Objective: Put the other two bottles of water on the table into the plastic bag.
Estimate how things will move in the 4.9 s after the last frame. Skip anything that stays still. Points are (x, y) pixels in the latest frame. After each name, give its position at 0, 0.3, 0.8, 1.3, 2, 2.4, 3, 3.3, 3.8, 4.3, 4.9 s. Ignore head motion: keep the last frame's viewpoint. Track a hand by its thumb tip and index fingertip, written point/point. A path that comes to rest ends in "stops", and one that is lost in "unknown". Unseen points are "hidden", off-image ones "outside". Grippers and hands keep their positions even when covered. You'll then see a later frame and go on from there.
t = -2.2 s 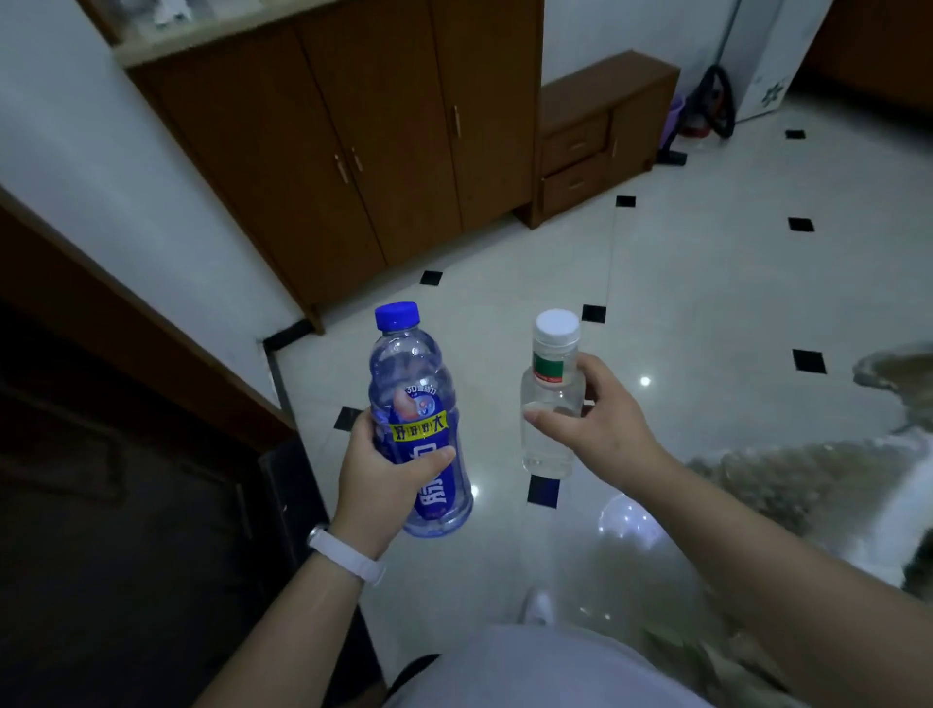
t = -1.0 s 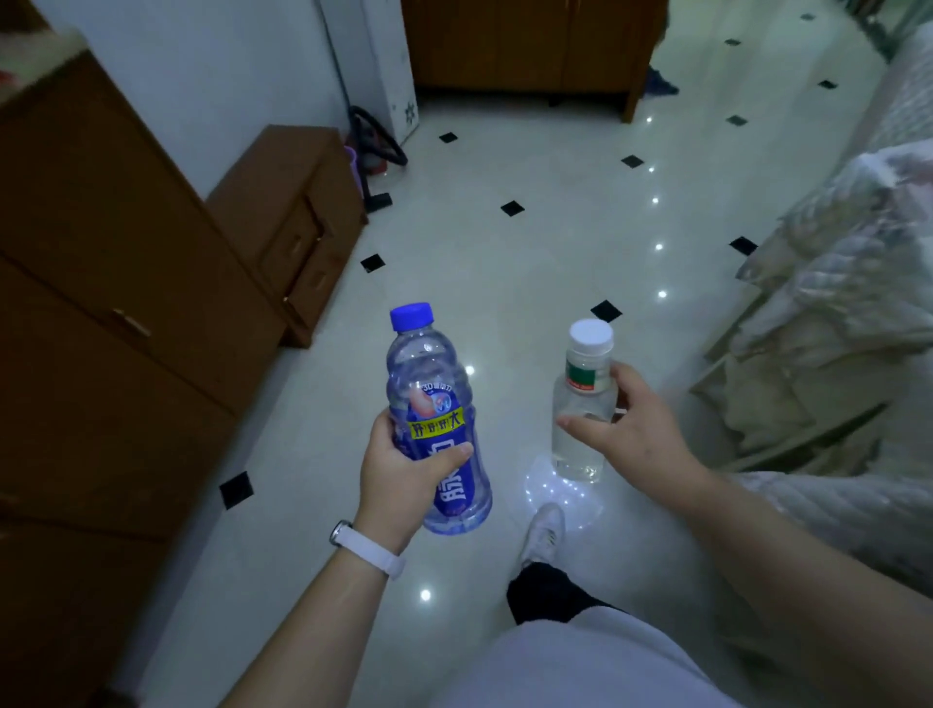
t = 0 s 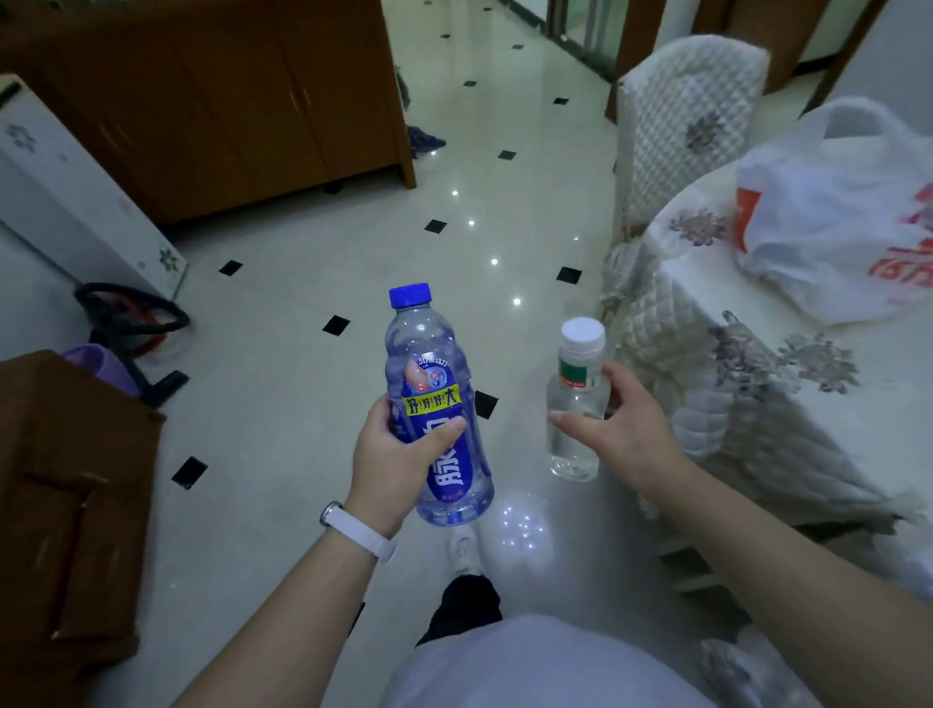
blue-capped drink bottle with blue label: (436, 407) (446, 279) (513, 202) (598, 114) (735, 101) (811, 104) (901, 173) (919, 201) (918, 206) (894, 192) (891, 191)
clear bottle with white cap and green neck label: (577, 403) (562, 289) (601, 181) (683, 121) (788, 106) (851, 115) (899, 198) (904, 229) (905, 261) (896, 236) (906, 236)
left hand: (458, 429)/(429, 400) (456, 285)/(438, 262) (519, 199)/(510, 185) (606, 115)/(600, 96) (728, 85)/(738, 72) (797, 83)/(813, 70) (896, 160)/(913, 138) (902, 193)/(931, 169) (893, 197)/(929, 171) (859, 179)/(900, 167) (803, 158)/(833, 163)
right hand: (551, 419)/(577, 370) (533, 293)/(567, 260) (573, 176)/(614, 158) (662, 110)/(701, 99) (767, 85)/(812, 82) (832, 90)/(881, 84) (899, 166)/outside (897, 203)/outside (895, 228)/(917, 255) (878, 203)/(884, 241) (809, 178)/(834, 200)

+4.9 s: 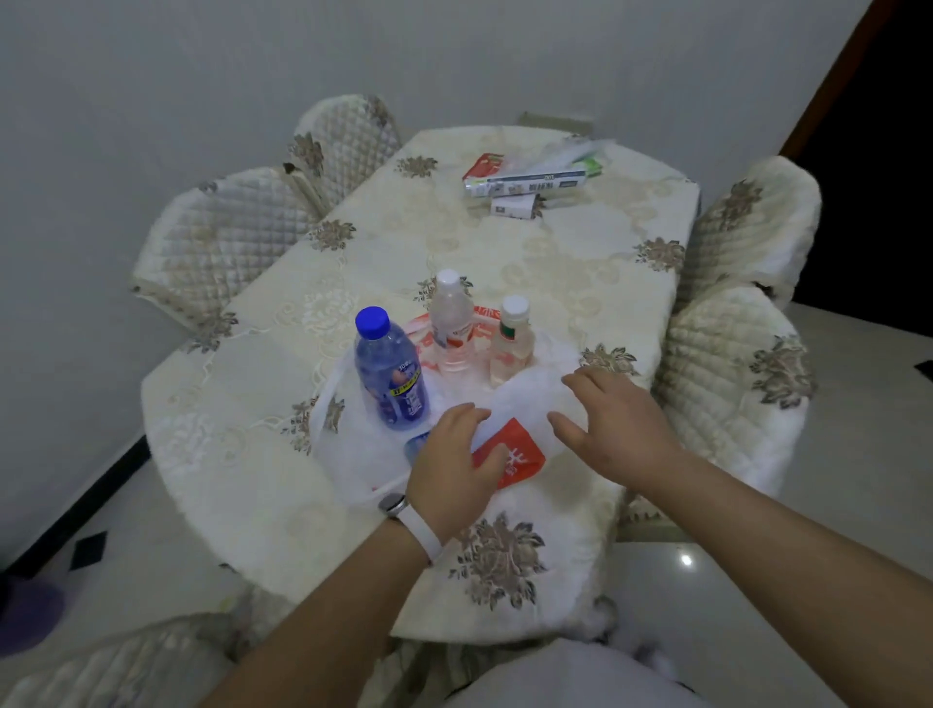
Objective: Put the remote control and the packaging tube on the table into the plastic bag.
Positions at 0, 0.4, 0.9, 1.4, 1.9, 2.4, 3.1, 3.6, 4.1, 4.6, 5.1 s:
left hand: (499, 443)/(488, 410) (736, 465)/(719, 419) outside outside outside outside outside (842, 52)/(830, 44) (746, 38)/(730, 37) (686, 39)/(668, 41) (604, 74)/(588, 80)
right hand: (555, 417)/(571, 384) (792, 451)/(775, 412) outside outside outside outside outside (872, 45)/(856, 44) (764, 34)/(748, 34) (695, 26)/(677, 31) (613, 45)/(595, 53)

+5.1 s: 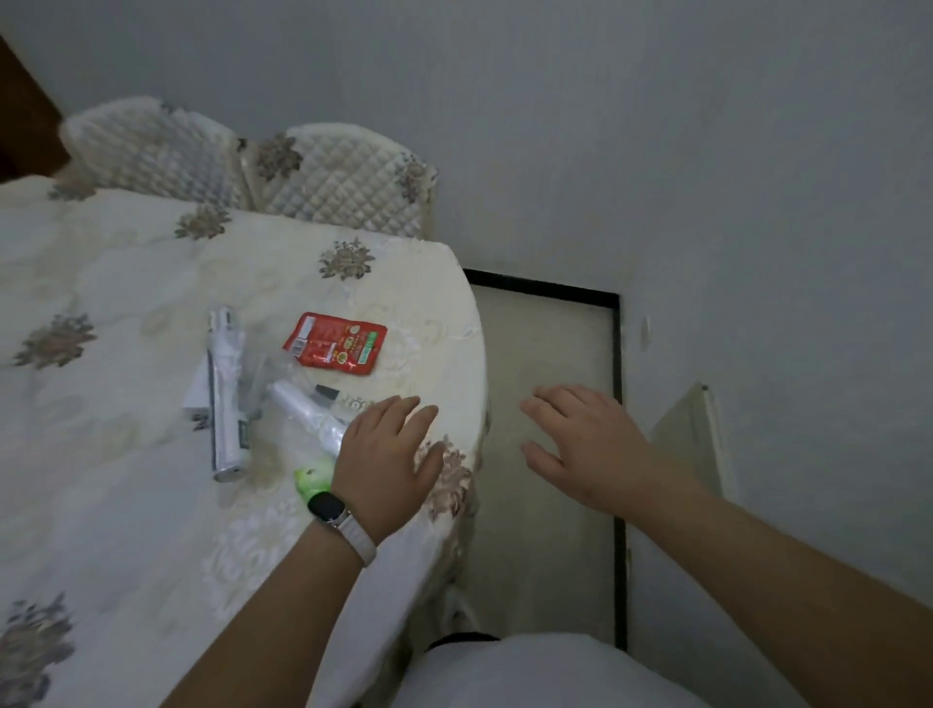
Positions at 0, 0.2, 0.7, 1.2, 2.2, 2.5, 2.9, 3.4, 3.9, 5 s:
white tube in clear plastic wrapping: (311, 418) (311, 418) (311, 418) (327, 392) (280, 373) (259, 595) outside hidden hidden hidden
white remote control: (344, 400) (344, 400) (344, 400) (339, 403) (325, 401) (292, 511) outside outside hidden hidden
left hand: (435, 444)/(426, 416) (377, 416)/(370, 395) (330, 426)/(299, 416) (338, 416)/(323, 434) (305, 429)/(292, 428) (288, 598)/(264, 606) outside outside unknown
right hand: (527, 443)/(532, 413) (455, 406)/(460, 379) (375, 401)/(372, 377) (353, 417)/(354, 393) (360, 405)/(359, 394) (337, 516)/(332, 502) outside outside unknown

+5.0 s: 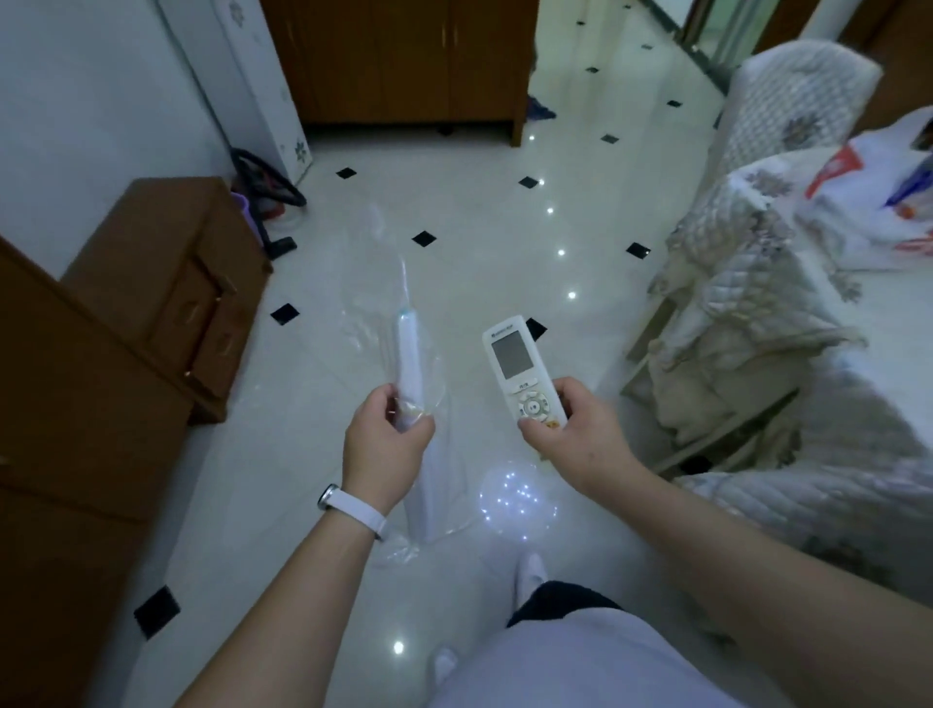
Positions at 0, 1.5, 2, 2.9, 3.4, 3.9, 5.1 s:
white tube in clear plastic wrapping: (413, 406) (539, 51) (582, 56) (774, 33) (876, 18) outside (927, 159)
white remote control: (525, 382) (599, 64) (636, 72) (800, 68) (866, 78) (901, 94) hidden
left hand: (429, 419)/(418, 404) (545, 70)/(545, 48) (587, 68)/(586, 60) (772, 48)/(778, 39) (868, 43)/(879, 35) outside (903, 168)/(923, 176)
right hand: (523, 419)/(535, 405) (587, 77)/(599, 70) (623, 82)/(633, 78) (783, 74)/(797, 72) (843, 81)/(858, 82) (880, 96)/(893, 98) (881, 200)/(873, 201)

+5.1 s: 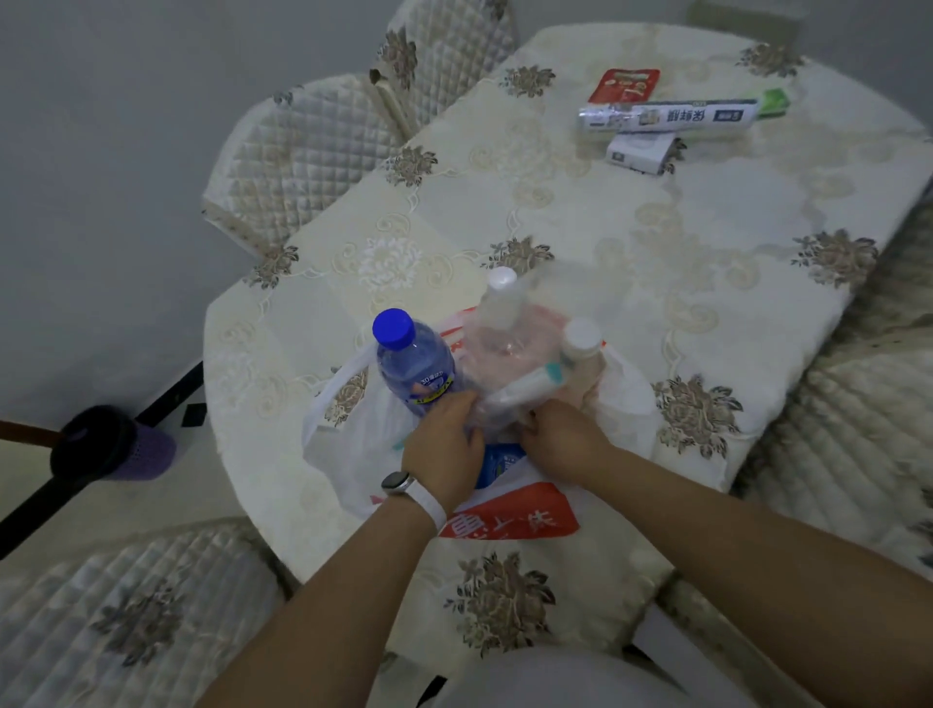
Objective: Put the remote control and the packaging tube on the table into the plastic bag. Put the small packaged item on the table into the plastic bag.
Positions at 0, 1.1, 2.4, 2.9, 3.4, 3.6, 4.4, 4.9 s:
white tube in clear plastic wrapping: (503, 399) (468, 483) hidden hidden hidden hidden hidden hidden
left hand: (475, 425)/(477, 393) (574, 579)/(594, 532) outside outside outside outside outside outside
right hand: (525, 425)/(524, 434) (624, 613)/(659, 569) outside outside outside outside outside outside

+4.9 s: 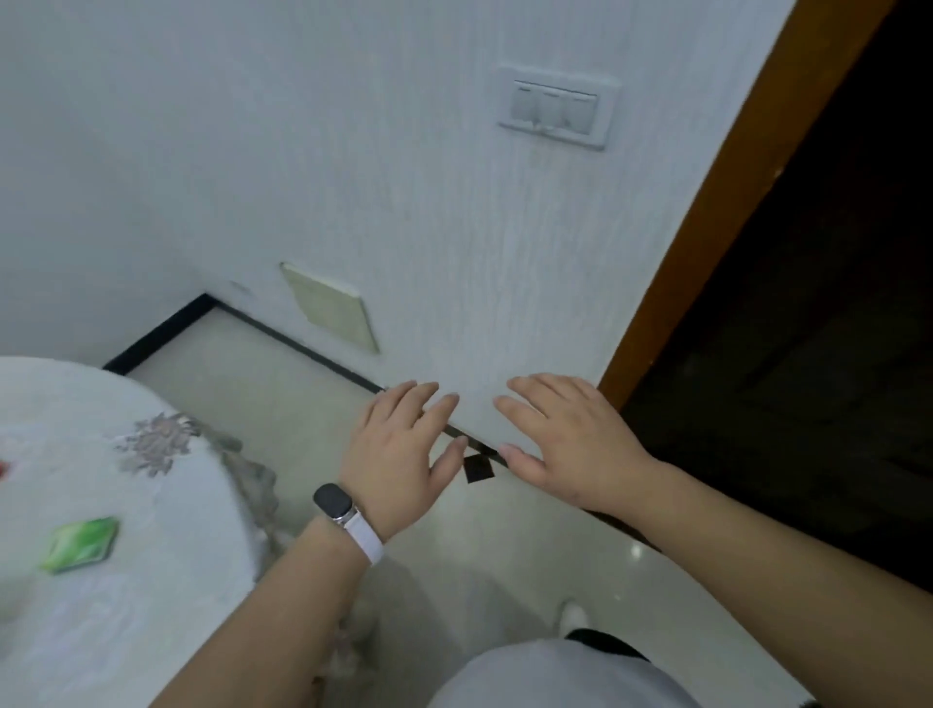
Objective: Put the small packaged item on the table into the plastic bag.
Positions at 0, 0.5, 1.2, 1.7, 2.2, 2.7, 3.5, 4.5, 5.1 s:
small green packet: (80, 545) (80, 545) (80, 545) (80, 545) (80, 545) (66, 548) (78, 537) (292, 643) outside
red snack pouch: outside outside outside outside outside outside outside (180, 620) outside
left hand: (456, 437)/(445, 400) (377, 306)/(360, 289) (199, 334)/(175, 331) (24, 434)/outside (27, 509)/(23, 539) (42, 526)/(29, 573) (59, 520)/(58, 536) (294, 629)/(279, 633) outside
right hand: (505, 447)/(506, 405) (405, 298)/(396, 279) (224, 294)/(208, 289) (58, 366)/(43, 366) outside outside outside (170, 608)/(153, 644) outside

